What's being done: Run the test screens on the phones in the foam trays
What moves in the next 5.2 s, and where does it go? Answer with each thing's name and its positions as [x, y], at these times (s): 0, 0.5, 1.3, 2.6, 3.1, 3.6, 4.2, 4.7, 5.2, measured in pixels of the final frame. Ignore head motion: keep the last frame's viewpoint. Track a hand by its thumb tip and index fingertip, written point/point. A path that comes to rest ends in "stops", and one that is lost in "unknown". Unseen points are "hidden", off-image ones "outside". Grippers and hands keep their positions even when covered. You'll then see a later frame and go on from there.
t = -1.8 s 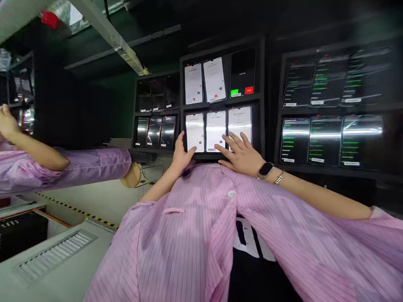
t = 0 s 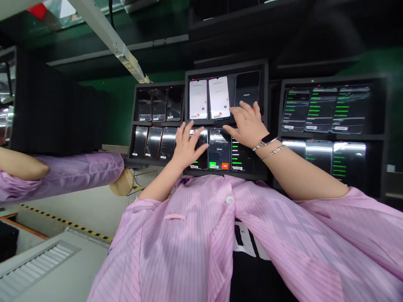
left hand: [207, 146]/[202, 129] [206, 125]/[198, 115] [206, 143]/[200, 125] [206, 135]/[202, 123] [202, 155]/[199, 150] [201, 170]/[195, 158] [202, 159]/[190, 138] [201, 166]/[191, 150] [200, 165]/[191, 149]
right hand: [223, 127]/[226, 109] [230, 120]/[232, 102] [244, 156]/[246, 141] [218, 120]/[220, 110] [236, 129]/[233, 125] [229, 170]/[227, 160] [222, 167]/[219, 151] [219, 174]/[215, 162] [217, 175]/[213, 161]

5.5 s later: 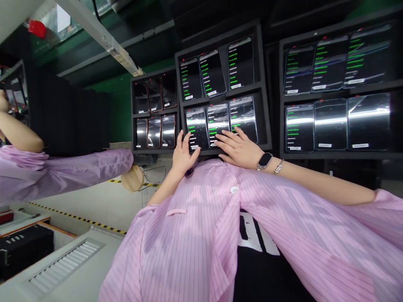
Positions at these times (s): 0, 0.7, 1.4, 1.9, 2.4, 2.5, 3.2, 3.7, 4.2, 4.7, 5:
left hand: [200, 148]/[190, 133] [199, 149]/[194, 139] [188, 117]/[178, 98] [190, 96]/[183, 91] [192, 83]/[184, 79] [191, 85]/[182, 77] [192, 99]/[184, 95] [198, 102]/[195, 101] stops
right hand: [219, 154]/[212, 143] [241, 149]/[236, 138] [253, 96]/[249, 81] [213, 99]/[210, 88] [209, 85]/[210, 76] [212, 85]/[213, 75] [210, 103]/[208, 89] [209, 102]/[207, 100] stops

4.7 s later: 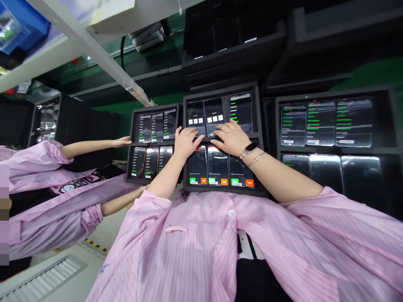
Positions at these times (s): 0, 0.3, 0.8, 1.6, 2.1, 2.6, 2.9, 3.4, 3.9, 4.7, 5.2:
left hand: [202, 135]/[200, 133] [202, 135]/[200, 133] [201, 134]/[197, 125] [202, 128]/[197, 128] [202, 126]/[189, 116] [200, 125]/[189, 116] [198, 124]/[189, 116] [199, 123]/[190, 116] [195, 137]/[186, 127] [198, 169]/[189, 155] [196, 170]/[188, 157]
right hand: [211, 140]/[212, 134] [211, 139]/[212, 133] [211, 140]/[212, 134] [212, 140]/[213, 135] [208, 138]/[208, 127] [219, 136]/[217, 127] [216, 137]/[215, 128] [214, 139]/[214, 134] [214, 137]/[215, 131] [211, 133]/[214, 126] [210, 133]/[215, 122]

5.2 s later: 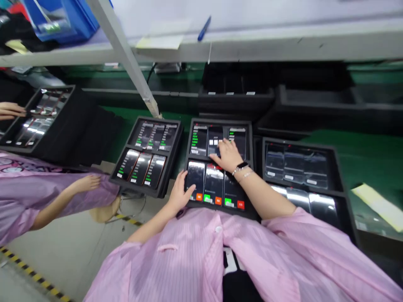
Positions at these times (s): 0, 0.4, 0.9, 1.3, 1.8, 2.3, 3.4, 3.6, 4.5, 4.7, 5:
yellow label backing sheet: [161, 38] [161, 38] [161, 38] [153, 56] [168, 168] [209, 183] [212, 192] [213, 189] [164, 34] [166, 34] [157, 49]
small white sticker: hidden hidden hidden hidden hidden hidden [211, 176] [212, 173] [218, 147] [223, 149] [223, 149]
left hand: [193, 186]/[187, 173] [193, 189]/[188, 176] [194, 189]/[186, 175] [201, 177]/[197, 165] [173, 179]/[172, 158] [198, 190]/[199, 178] [199, 181]/[206, 176] [201, 174]/[206, 174] [122, 35]/[134, 39] [126, 35]/[133, 44] [178, 140]/[171, 129]
right hand: [211, 154]/[216, 147] [193, 101]/[191, 93] [171, 70]/[169, 70] [174, 77]/[172, 71] [202, 198]/[190, 196] [229, 205]/[224, 205] [213, 179]/[212, 178] [214, 179]/[213, 180] [221, 148]/[228, 140] [235, 150]/[237, 141] [238, 159]/[235, 154]

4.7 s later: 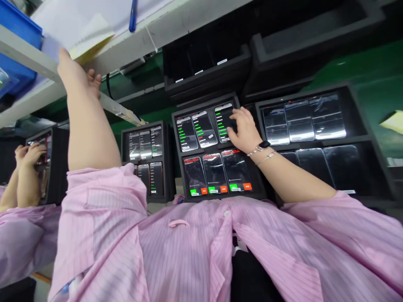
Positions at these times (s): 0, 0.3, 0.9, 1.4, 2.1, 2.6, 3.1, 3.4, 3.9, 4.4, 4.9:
yellow label backing sheet: [91, 41] [92, 77] stops
left hand: [60, 58]/[74, 62] [162, 147]/[154, 135] [207, 200]/[198, 185] [217, 200]/[212, 186] [216, 182]/[203, 164] [198, 172]/[185, 159] [197, 170]/[184, 156] [198, 166]/[185, 152] [196, 147]/[185, 138] [194, 148]/[185, 141] [193, 148]/[184, 141]
right hand: [226, 131]/[225, 121] [233, 140]/[228, 135] [228, 142]/[228, 135] [226, 141]/[227, 134] [224, 140]/[226, 135] [223, 142]/[225, 137] [221, 143]/[219, 133] [224, 163]/[220, 151] [208, 158]/[207, 143] [211, 157]/[214, 143] [232, 140]/[227, 131]

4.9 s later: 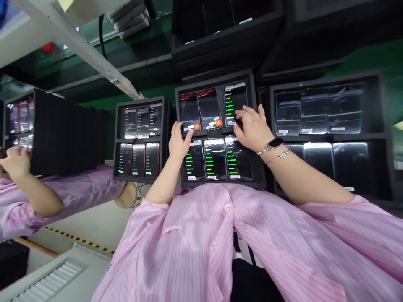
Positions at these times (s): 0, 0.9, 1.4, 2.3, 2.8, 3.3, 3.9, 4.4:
left hand: [192, 129]/[183, 122] [196, 179]/[187, 163] [195, 174]/[189, 159] [206, 182]/[203, 169] [206, 181]/[202, 169] [207, 181]/[202, 169] [207, 181]/[203, 169] [205, 170]/[194, 155]
right hand: [235, 124]/[231, 114] [231, 186]/[224, 179] [220, 184]/[217, 170] [215, 182]/[212, 171] stops

